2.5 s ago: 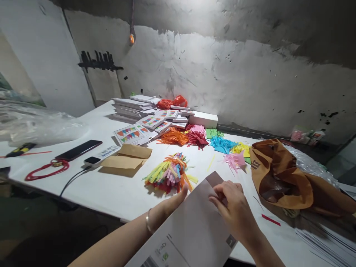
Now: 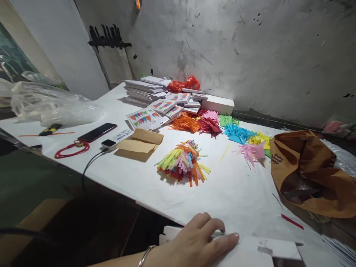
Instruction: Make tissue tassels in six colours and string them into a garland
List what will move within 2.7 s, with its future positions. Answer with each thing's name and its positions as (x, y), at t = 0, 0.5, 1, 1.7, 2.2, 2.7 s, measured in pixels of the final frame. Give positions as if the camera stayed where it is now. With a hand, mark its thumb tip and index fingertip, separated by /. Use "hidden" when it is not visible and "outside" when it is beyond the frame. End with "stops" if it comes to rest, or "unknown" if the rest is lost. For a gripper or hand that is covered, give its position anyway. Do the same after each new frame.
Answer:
white cardboard packaging box: (242, 252) (212, 211) (218, 217) (211, 219) (211, 217) (212, 216)
left hand: (217, 262)/(235, 233) (195, 211)/(196, 196) (200, 207)/(200, 198) (188, 198)/(184, 193) (187, 200)/(180, 196) (188, 200)/(181, 196)

